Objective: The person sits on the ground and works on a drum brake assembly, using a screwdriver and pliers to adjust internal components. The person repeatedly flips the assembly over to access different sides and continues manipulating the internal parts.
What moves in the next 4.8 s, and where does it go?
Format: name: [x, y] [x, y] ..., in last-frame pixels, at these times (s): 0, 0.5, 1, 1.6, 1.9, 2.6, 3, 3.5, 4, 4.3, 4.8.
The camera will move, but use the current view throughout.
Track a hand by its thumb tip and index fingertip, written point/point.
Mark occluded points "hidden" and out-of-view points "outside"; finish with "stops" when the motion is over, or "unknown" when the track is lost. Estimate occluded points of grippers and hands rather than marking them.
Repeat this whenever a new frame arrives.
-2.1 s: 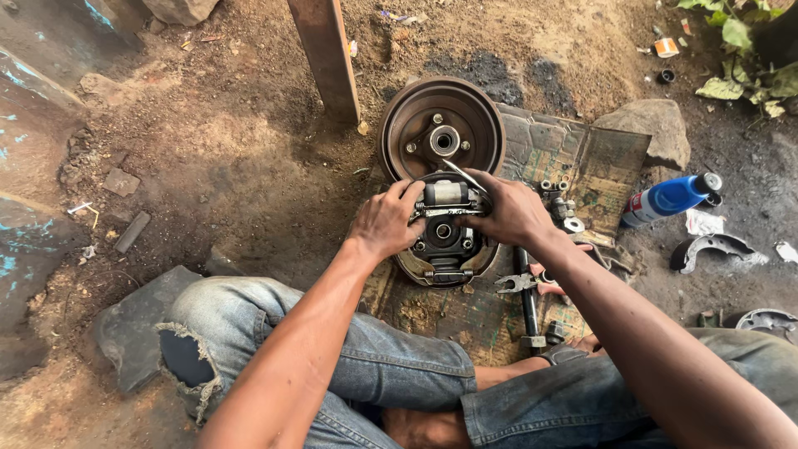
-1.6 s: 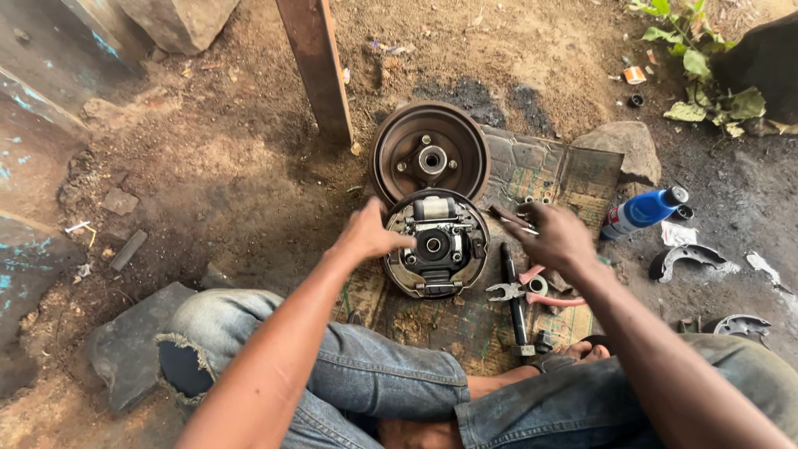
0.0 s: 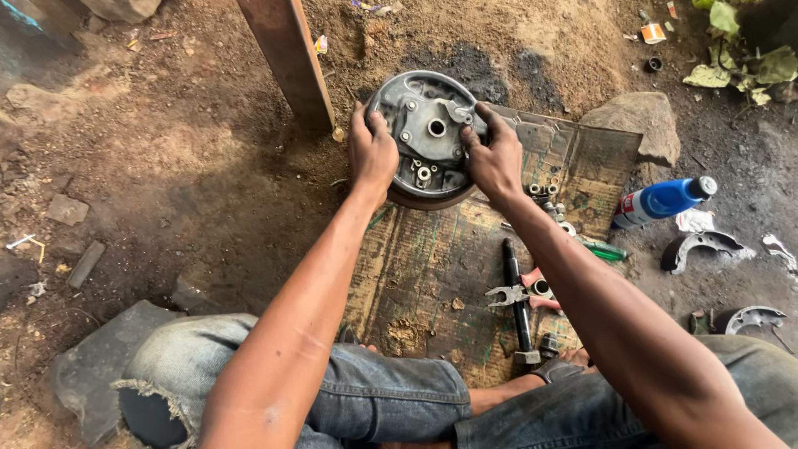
brake backing plate with shoes: [430, 135] [425, 169] [436, 240] [426, 245] [427, 247] [424, 250] [434, 246] [428, 248] [454, 219] [457, 211] [450, 218]
rusty brake drum: [428, 155] [425, 185] [431, 260] [424, 269] [422, 272] [418, 279] [428, 280] [436, 273] stops
left hand: [374, 113]/[361, 101] [368, 147]/[376, 152] [382, 206]/[382, 210] [370, 212]/[357, 218] [373, 216]/[367, 227] [371, 221]/[363, 226] [379, 218]/[369, 224] [369, 206]/[364, 235] [406, 174]/[389, 206] [409, 167]/[386, 199] [398, 189]/[407, 182]
right hand: [466, 133]/[480, 104] [461, 166]/[479, 130] [471, 238]/[480, 201] [464, 248]/[481, 193] [462, 252]/[481, 198] [460, 252]/[477, 199] [468, 246]/[478, 200] [481, 209]/[484, 195] [493, 195]/[487, 185] [502, 192]/[493, 183] [499, 203]/[498, 171]

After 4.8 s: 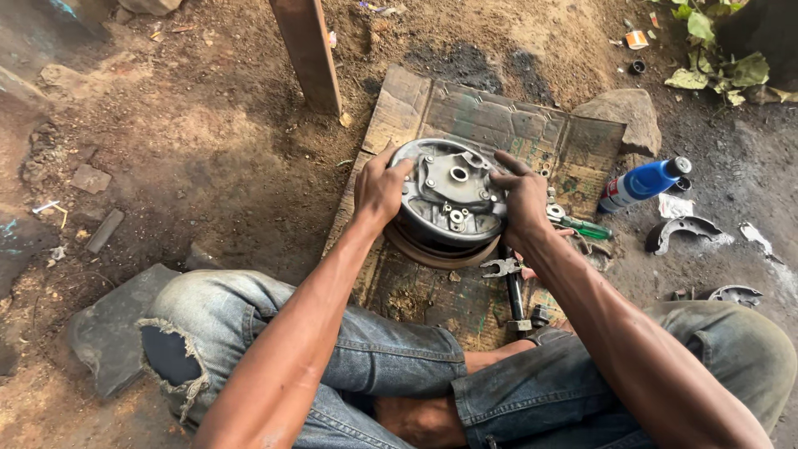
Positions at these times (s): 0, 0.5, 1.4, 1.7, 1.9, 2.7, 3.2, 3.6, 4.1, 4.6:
brake backing plate with shoes: [451, 191] [450, 195] [442, 208] [438, 214] [438, 216] [427, 229] [425, 248] [444, 229] [426, 196] [430, 212]
left hand: [405, 159]/[412, 157] [411, 166]/[404, 145] [404, 170]/[391, 173] [418, 177]/[386, 163] [444, 228]/[419, 179] [448, 225]/[416, 166] [424, 192]/[406, 197] [463, 154]/[413, 167] [448, 258]/[438, 257] [458, 265]/[446, 262]
right hand: [497, 177]/[496, 149] [492, 182]/[496, 152] [488, 175]/[486, 157] [489, 176]/[476, 176] [484, 173]/[485, 169] [461, 174]/[460, 167] [439, 202]/[446, 190] [477, 149]/[474, 136] [493, 230]/[473, 210] [481, 200]/[482, 183]

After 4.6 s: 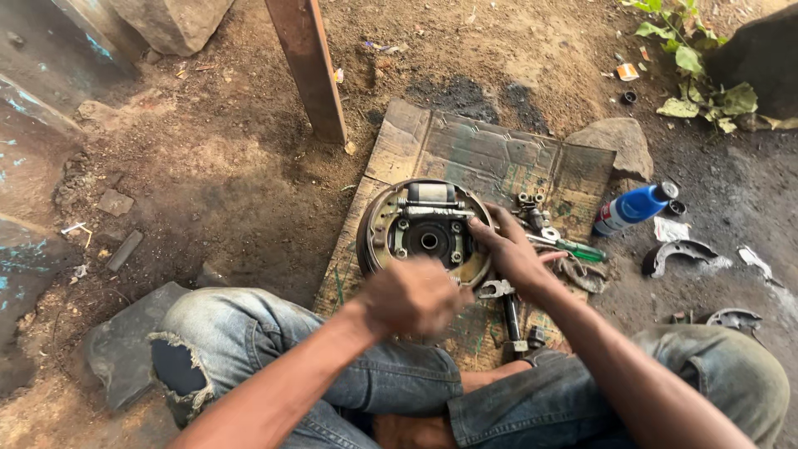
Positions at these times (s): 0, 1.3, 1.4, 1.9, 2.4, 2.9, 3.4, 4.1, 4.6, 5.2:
brake backing plate with shoes: [429, 234] [443, 246] [448, 250] [449, 246] [447, 252] [445, 262] [444, 268] [425, 271] [431, 279] [456, 325]
red-handled pliers: [515, 286] [515, 286] [515, 286] [515, 286] [515, 286] [515, 286] [515, 286] [517, 290] [530, 285] [487, 365]
left hand: [454, 285]/[442, 282] [423, 231]/[420, 198] [427, 238]/[428, 203] [429, 239]/[430, 205] [430, 245]/[430, 202] [421, 252]/[423, 220] [436, 236]/[414, 227] [422, 244]/[401, 231] [430, 251]/[408, 240] [457, 290]/[445, 279]
right hand: [476, 222]/[478, 207] [485, 214]/[484, 192] [483, 214]/[481, 192] [487, 210]/[483, 194] [486, 211]/[482, 196] [484, 218]/[481, 199] [464, 216]/[466, 198] [528, 297]/[532, 283] [546, 334]/[531, 306] [514, 432]/[483, 380]

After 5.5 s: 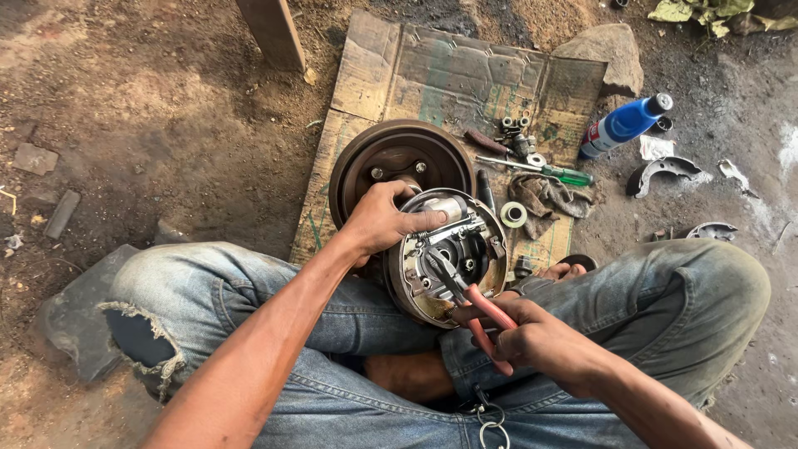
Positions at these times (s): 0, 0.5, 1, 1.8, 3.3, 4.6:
right hand: [498, 356]/[463, 319] [494, 347]/[472, 297] [501, 346]/[469, 315] [506, 341]/[472, 297] [501, 352]/[459, 314] [485, 320]/[469, 310]

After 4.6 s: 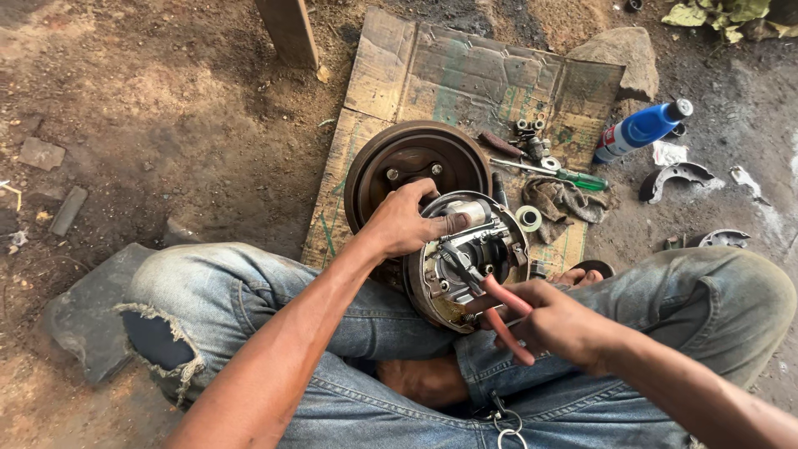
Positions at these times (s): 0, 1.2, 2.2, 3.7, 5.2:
brake backing plate with shoes: [465, 261] [465, 260] [455, 288] [445, 288] [446, 277]
red-handled pliers: [485, 288] [493, 273] [554, 186] [558, 161] [509, 178]
green-handled screwdriver: [559, 175] [559, 175] [559, 175] [559, 175] [531, 241]
dirty gray rag: [562, 203] [562, 203] [562, 203] [562, 203] [517, 197]
left hand: [470, 225]/[439, 210] [473, 226]/[438, 196] [451, 245]/[438, 227] [432, 210]/[412, 210] [467, 207]/[456, 197]
right hand: [502, 320]/[483, 310] [515, 308]/[494, 299] [549, 222]/[533, 211] [561, 175]/[558, 157] [507, 227]/[517, 219]

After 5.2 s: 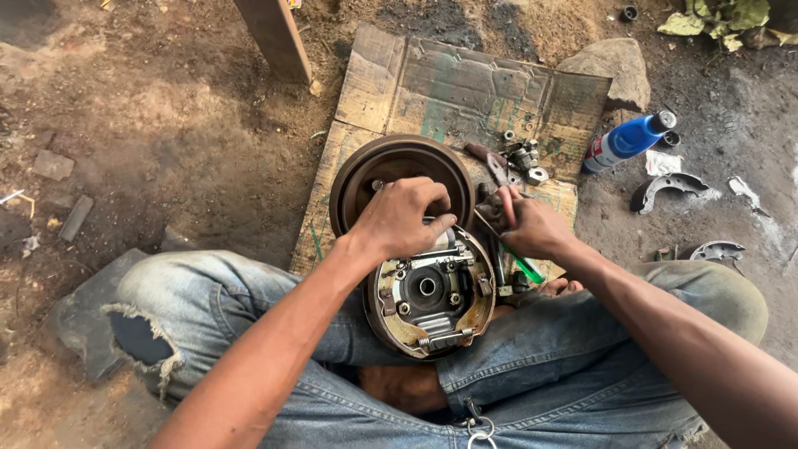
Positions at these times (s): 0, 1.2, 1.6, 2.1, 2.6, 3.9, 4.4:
red-handled pliers: [504, 190] [508, 160] [499, 169] [488, 176] [485, 176] stops
green-handled screwdriver: [514, 254] [381, 226] [400, 233] [436, 244] [478, 250] [497, 236] [491, 241]
dirty gray rag: [495, 212] [510, 228] [506, 228] [504, 230] hidden hidden hidden
left hand: [451, 220]/[441, 210] [381, 234]/[381, 212] [401, 245]/[400, 215] [425, 258]/[442, 229] [461, 272]/[451, 250] [464, 255]/[461, 236] [459, 246]/[453, 236]
right hand: [502, 238]/[512, 231] [490, 191]/[497, 185] [483, 202]/[487, 196] [475, 213]/[479, 209] [474, 214]/[476, 211] [473, 218]/[474, 216] [473, 221]/[474, 217]

